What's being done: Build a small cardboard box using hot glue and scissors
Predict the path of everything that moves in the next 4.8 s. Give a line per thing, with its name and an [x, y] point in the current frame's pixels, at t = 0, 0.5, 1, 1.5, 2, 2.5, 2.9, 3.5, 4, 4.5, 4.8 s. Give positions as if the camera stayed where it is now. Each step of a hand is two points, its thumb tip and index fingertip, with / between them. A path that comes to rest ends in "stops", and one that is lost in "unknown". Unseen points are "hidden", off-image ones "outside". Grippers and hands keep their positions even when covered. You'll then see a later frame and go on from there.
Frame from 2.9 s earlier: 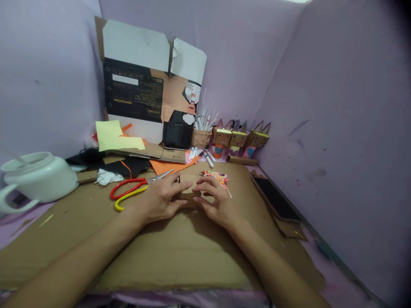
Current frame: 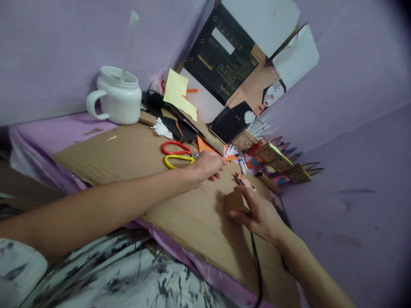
small brown cardboard box: [238, 204] [238, 207] [245, 225] [243, 184] [238, 193] [236, 197] [237, 191] [249, 179] [242, 177] [247, 179] [240, 179]
left hand: [223, 169]/[225, 164] [221, 168]/[223, 163] [219, 167]/[220, 162] [235, 153]/[231, 162] [246, 162]/[239, 175] [244, 170]/[251, 185] [242, 162]/[238, 174] [249, 191]/[243, 163] [238, 187]/[241, 164] [245, 186]/[245, 163] [240, 162]/[232, 157]
right hand: [231, 210]/[234, 190] [232, 214]/[234, 194] [245, 237]/[236, 206] [245, 198]/[247, 173] [262, 185]/[242, 182] [257, 186]/[235, 176] [264, 187]/[241, 174] [275, 184]/[257, 171] [257, 183]/[249, 172] [263, 181]/[249, 168] [259, 180]/[238, 171]

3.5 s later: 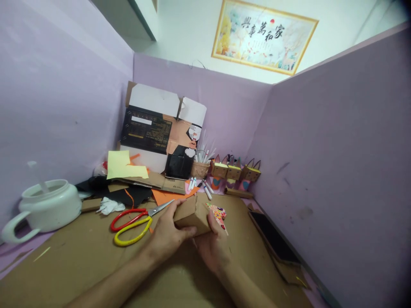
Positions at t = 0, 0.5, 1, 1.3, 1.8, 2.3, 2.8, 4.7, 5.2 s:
small brown cardboard box: [193, 216] [191, 215] [194, 215] [195, 215] [198, 214] [198, 215] [204, 208] [196, 213] [199, 211]
left hand: [196, 227]/[187, 202] [192, 227]/[186, 203] [192, 224]/[186, 202] [177, 205]/[176, 201] [188, 223]/[191, 214] [187, 220]/[188, 229] [165, 203]/[160, 220] [169, 210]/[161, 226] unknown
right hand: [209, 209]/[195, 204] [199, 216]/[196, 206] [209, 208]/[194, 203] [210, 207]/[191, 209] [210, 205]/[193, 207] [209, 206]/[191, 208] [215, 204]/[197, 205] [211, 208]/[196, 206] unknown

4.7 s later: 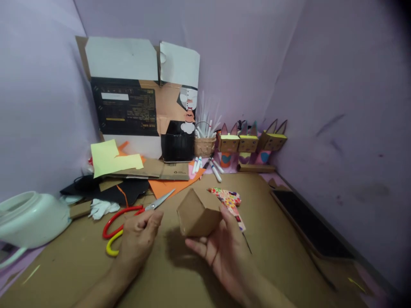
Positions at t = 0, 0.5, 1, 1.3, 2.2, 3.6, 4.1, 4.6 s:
small brown cardboard box: [198, 214] [201, 210] [203, 207] [204, 208] [205, 210] [205, 219] [215, 201] [214, 201]

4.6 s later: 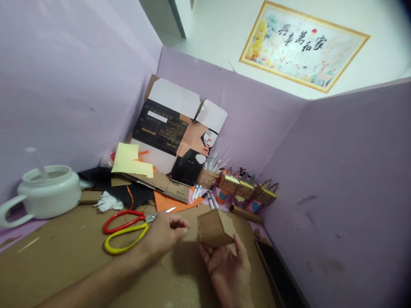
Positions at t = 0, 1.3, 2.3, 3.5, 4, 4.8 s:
small brown cardboard box: [215, 228] [209, 234] [200, 240] [196, 247] stops
left hand: [187, 231]/[189, 230] [185, 238]/[188, 245] [198, 256]/[198, 212] [194, 218]/[196, 220] [191, 223]/[200, 224] [197, 220]/[200, 219]
right hand: [234, 231]/[221, 222] [215, 246]/[222, 224] [197, 264]/[215, 221] [221, 243]/[206, 220] [248, 234]/[224, 217] [213, 238]/[206, 220]

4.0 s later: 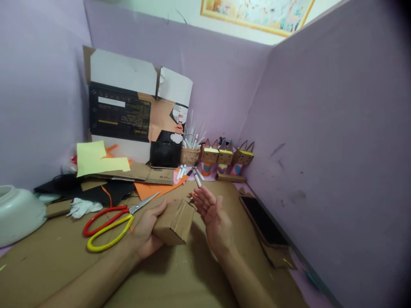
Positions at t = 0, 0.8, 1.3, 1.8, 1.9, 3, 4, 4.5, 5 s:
small brown cardboard box: [175, 222] [175, 222] [179, 215] [176, 228] [175, 228] [180, 211] [179, 217] stops
left hand: [172, 202]/[181, 200] [173, 197]/[179, 195] [169, 196]/[175, 193] [182, 215]/[180, 204] [182, 215]/[185, 207] [182, 227]/[177, 193] [184, 236]/[182, 197] [182, 233]/[181, 192] [180, 231]/[179, 201]
right hand: [222, 195]/[202, 187] [191, 208]/[186, 195] [177, 233]/[191, 193] [188, 212]/[186, 200] [186, 212]/[185, 203] [180, 231]/[187, 195] [175, 235]/[187, 197] [189, 229]/[191, 197] [184, 229]/[185, 198]

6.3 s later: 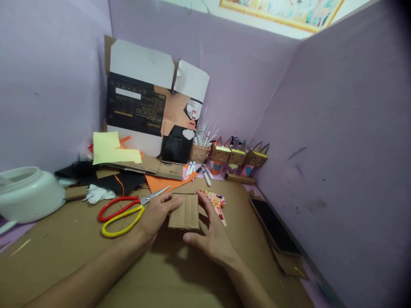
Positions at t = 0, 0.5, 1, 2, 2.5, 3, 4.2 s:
small brown cardboard box: [184, 211] [201, 209] [214, 205] [223, 198] [221, 193] [220, 199] [218, 199]
red and yellow scissors: [132, 210] [132, 210] [136, 206] [178, 195] [173, 208] hidden [176, 212]
left hand: [185, 198]/[184, 202] [190, 200]/[194, 208] [131, 216]/[134, 207] [184, 201]/[191, 194] [173, 209]/[188, 188] unknown
right hand: [183, 239]/[197, 191] [214, 209]/[205, 194] [232, 198]/[218, 195] [243, 198]/[226, 191] [239, 194]/[223, 183] [229, 208]/[221, 189] [228, 210]/[218, 187]

